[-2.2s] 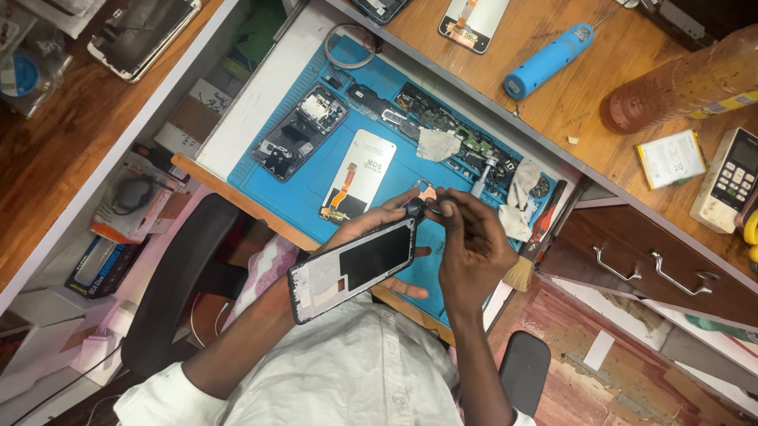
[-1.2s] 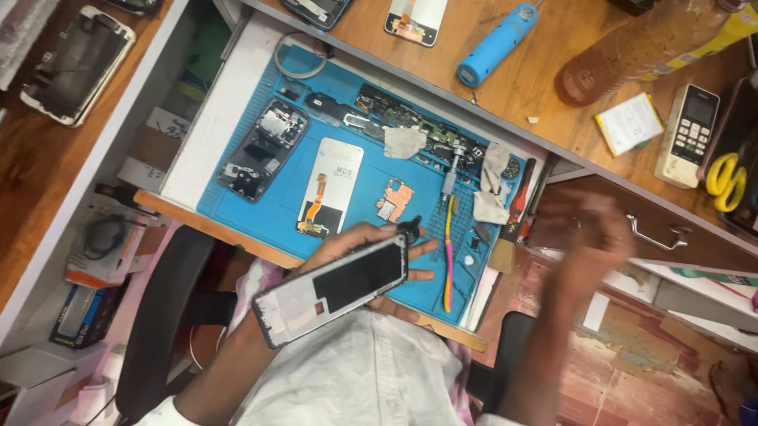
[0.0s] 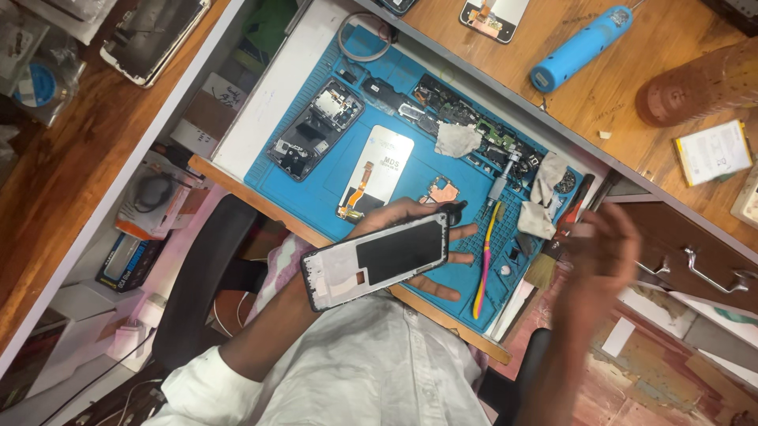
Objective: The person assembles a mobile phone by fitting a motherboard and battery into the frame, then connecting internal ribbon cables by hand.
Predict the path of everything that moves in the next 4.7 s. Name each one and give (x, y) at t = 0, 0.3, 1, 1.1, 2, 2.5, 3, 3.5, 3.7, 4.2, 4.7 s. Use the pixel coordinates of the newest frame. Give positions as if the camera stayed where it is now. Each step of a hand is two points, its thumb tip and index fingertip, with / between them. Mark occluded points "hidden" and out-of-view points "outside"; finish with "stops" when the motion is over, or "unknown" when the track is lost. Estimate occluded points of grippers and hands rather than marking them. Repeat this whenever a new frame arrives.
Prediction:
phone mid-frame: (375, 262) (374, 258) (368, 245) (370, 243) (381, 214) (403, 206) (423, 182) (334, 212) (308, 204) (318, 206) (322, 203)
phone display panel with orange ribbon cable: (377, 174) (377, 174) (377, 174) (377, 174) (377, 174) (377, 174) (377, 174) (377, 174) (377, 174) (387, 164) (397, 178)
left hand: (433, 206)/(462, 212) (424, 205)/(453, 215) (407, 196)/(451, 203) (393, 211)/(424, 199) (377, 146)/(390, 115) (302, 158)/(315, 107) (363, 228)/(375, 189) (276, 189)/(344, 155) (242, 183)/(319, 140) (241, 168)/(338, 130) (244, 160)/(349, 126)
right hand: (578, 229)/(605, 209) (449, 234)/(449, 197) (457, 251)/(477, 182) (438, 258)/(478, 182) (437, 254)/(447, 186) (380, 284)/(407, 200) (396, 255)/(415, 186) (355, 283)/(368, 206) (405, 202)/(425, 168) (422, 180)/(431, 130) (407, 200)/(445, 163)

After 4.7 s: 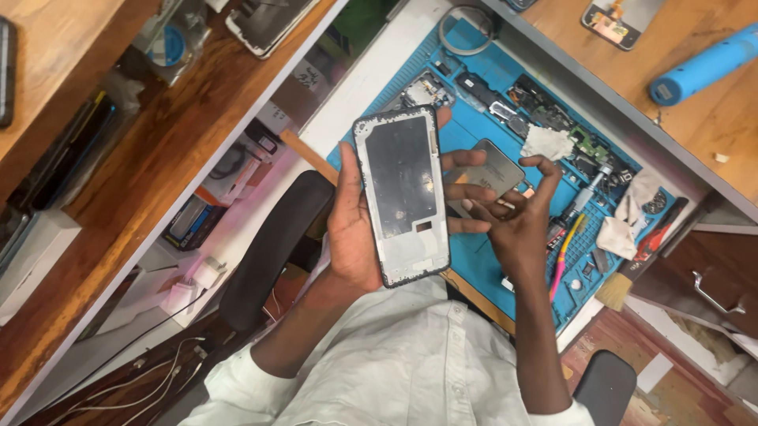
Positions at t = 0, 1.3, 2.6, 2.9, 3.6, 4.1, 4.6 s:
phone mid-frame: (403, 195) (414, 162) (461, 175) (461, 180) (479, 195) stops
phone display panel with orange ribbon cable: (486, 180) (678, 244) (508, 229) (508, 228) (499, 222) (504, 247) (514, 280)
left hand: (333, 142)/(442, 119) (337, 134)/(445, 86) (451, 230)/(471, 105) (472, 236)/(469, 109) (504, 227)/(483, 135) (508, 224)/(489, 135) (520, 221)/(493, 108)
right hand: (472, 201)/(518, 168) (592, 282)/(662, 207) (450, 280)/(496, 195) (463, 280)/(502, 190) (474, 278)/(498, 190) (477, 270)/(504, 183) (476, 261)/(503, 174)

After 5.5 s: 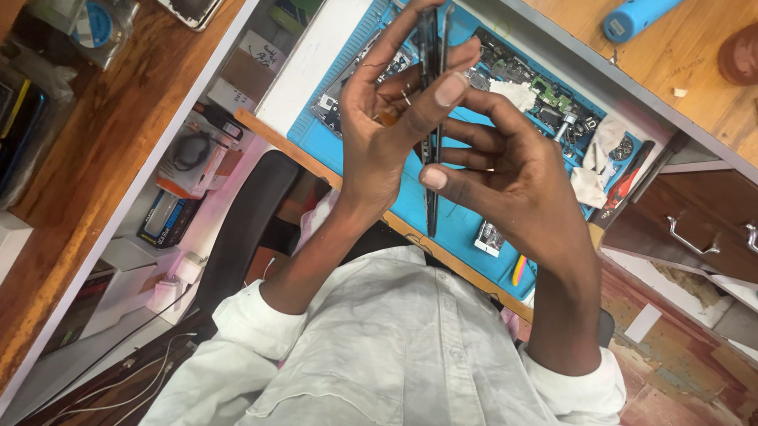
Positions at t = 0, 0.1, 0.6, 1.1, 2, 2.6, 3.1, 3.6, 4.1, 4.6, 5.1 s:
phone mid-frame: (429, 118) (423, 116) (412, 109) (399, 94) (477, 191) (483, 138) (475, 147) (460, 128) (461, 130) (461, 145) (468, 150)
phone display panel with orange ribbon cable: (438, 118) (433, 116) (424, 109) (421, 94) (490, 191) (488, 141) (479, 147) (460, 128) (461, 130) (461, 145) (468, 150)
left hand: (450, 94)/(428, 19) (444, 89)/(422, 16) (429, 86)/(408, 7) (425, 129)/outside (512, 300)/(519, 86) (493, 153)/(482, 82) (465, 141)/(471, 101) (391, 83)/(399, 67) (388, 96)/(393, 65) (407, 121)/(404, 75) (446, 123)/(441, 85)
right hand: (428, 178)/(444, 93) (424, 178)/(442, 95) (412, 180)/(434, 91) (412, 202)/(436, 87) (476, 258)/(501, 153) (464, 190)/(544, 118) (461, 184)/(538, 114) (540, 186)/(534, 173) (541, 182)/(531, 198) (538, 188)/(536, 182) (521, 184)/(519, 182)

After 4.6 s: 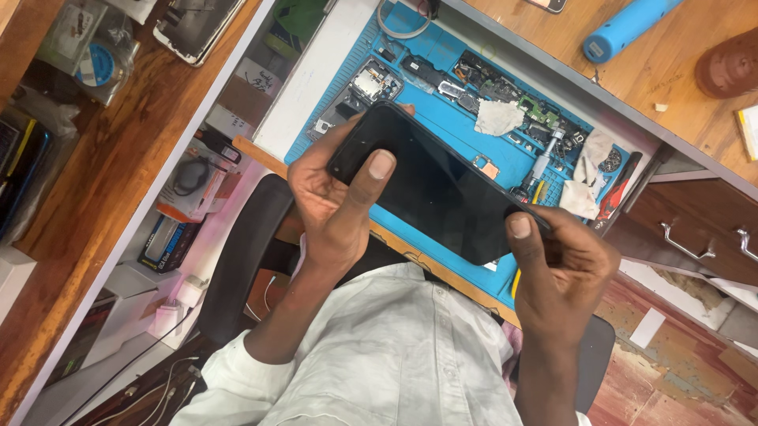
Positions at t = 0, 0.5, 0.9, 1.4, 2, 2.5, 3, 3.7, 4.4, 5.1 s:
phone mid-frame: (438, 182) (445, 187) (514, 143) (490, 152) (491, 171) (481, 259) (498, 262) (490, 267) (465, 258) (424, 212)
phone display panel with orange ribbon cable: (438, 182) (445, 187) (514, 143) (490, 152) (491, 171) hidden hidden hidden hidden hidden
left hand: (384, 164)/(380, 120) (419, 168)/(414, 130) (446, 188)/(435, 174) (477, 197)/(456, 196) (468, 206)/(463, 188) (469, 226)/(481, 224) (482, 241)/(499, 229) (465, 233)/(487, 227) (432, 232)/(453, 237) (483, 275)/(393, 148)
right hand: (516, 221)/(514, 214) (500, 216)/(500, 213) (548, 186)/(522, 182) (527, 194)/(503, 190) (496, 215)/(505, 214) (503, 224)/(525, 212) (526, 227)/(538, 236) (507, 253)/(508, 227) (455, 261)/(477, 235) (440, 245)/(448, 226)

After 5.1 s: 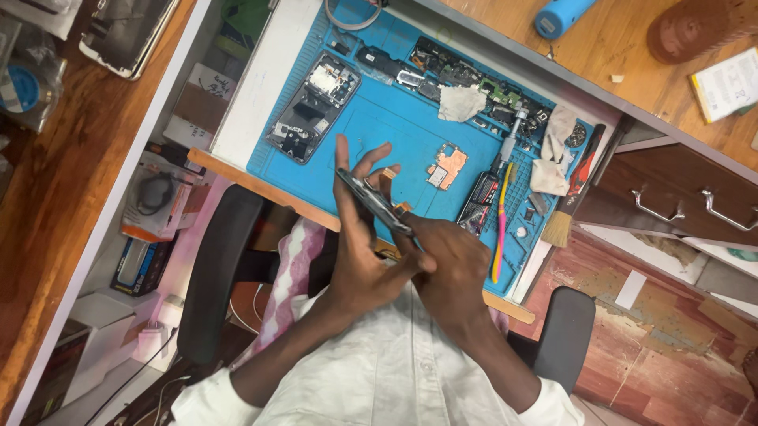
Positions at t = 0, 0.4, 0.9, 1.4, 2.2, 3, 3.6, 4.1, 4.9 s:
phone mid-frame: (379, 209) (344, 188) (356, 203) (376, 220) (393, 236) (386, 235) (380, 231) (380, 232) (393, 237)
small motherboard with copper shield: (447, 166) (447, 166) (439, 168) (488, 153) (414, 176) (386, 189) (369, 187) (370, 191) (391, 200)
left hand: (437, 267)/(336, 147) (282, 156)/(320, 100) (294, 150)/(357, 108) (323, 161)/(396, 127) (355, 175)/(433, 168) (348, 169)/(427, 160) (342, 166)/(417, 156) (370, 181)/(419, 157) (391, 199)/(414, 193)
right hand: (404, 240)/(407, 221) (413, 200)/(410, 186) (433, 189)/(450, 148) (512, 157)/(510, 126) (450, 178)/(454, 160) (435, 184)/(425, 167) (422, 182)/(418, 158) (420, 184)/(416, 159) (430, 196)/(418, 172)

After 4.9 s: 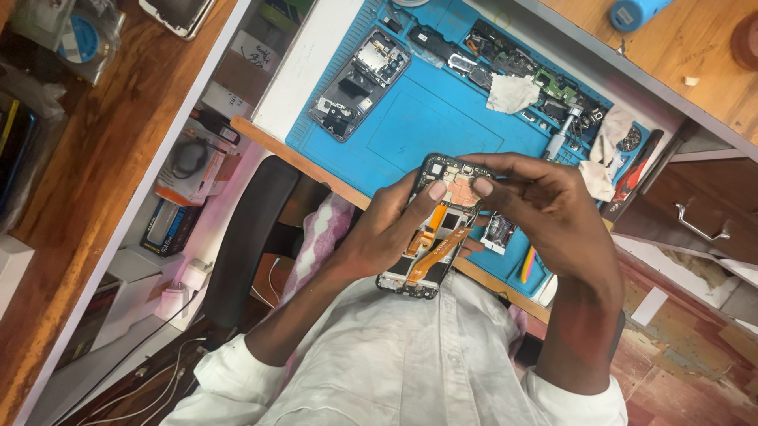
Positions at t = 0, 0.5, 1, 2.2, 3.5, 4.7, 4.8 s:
phone mid-frame: (434, 226) (432, 227) (434, 230) (436, 210) (435, 210) (444, 215) (442, 216)
small motherboard with copper shield: (457, 186) (456, 186) (455, 185) (451, 161) (451, 161) (465, 174) (462, 173)
left hand: (438, 186)/(458, 182) (445, 197)/(460, 190) (445, 192)/(464, 186) (426, 164)/(454, 159) (428, 164)/(458, 158) (442, 178)/(459, 171) (439, 175)/(456, 164)
right hand: (478, 187)/(466, 161) (485, 186)/(469, 160) (497, 172)/(471, 155) (458, 195)/(477, 151) (456, 187)/(497, 147) (466, 194)/(478, 154) (464, 194)/(476, 154)

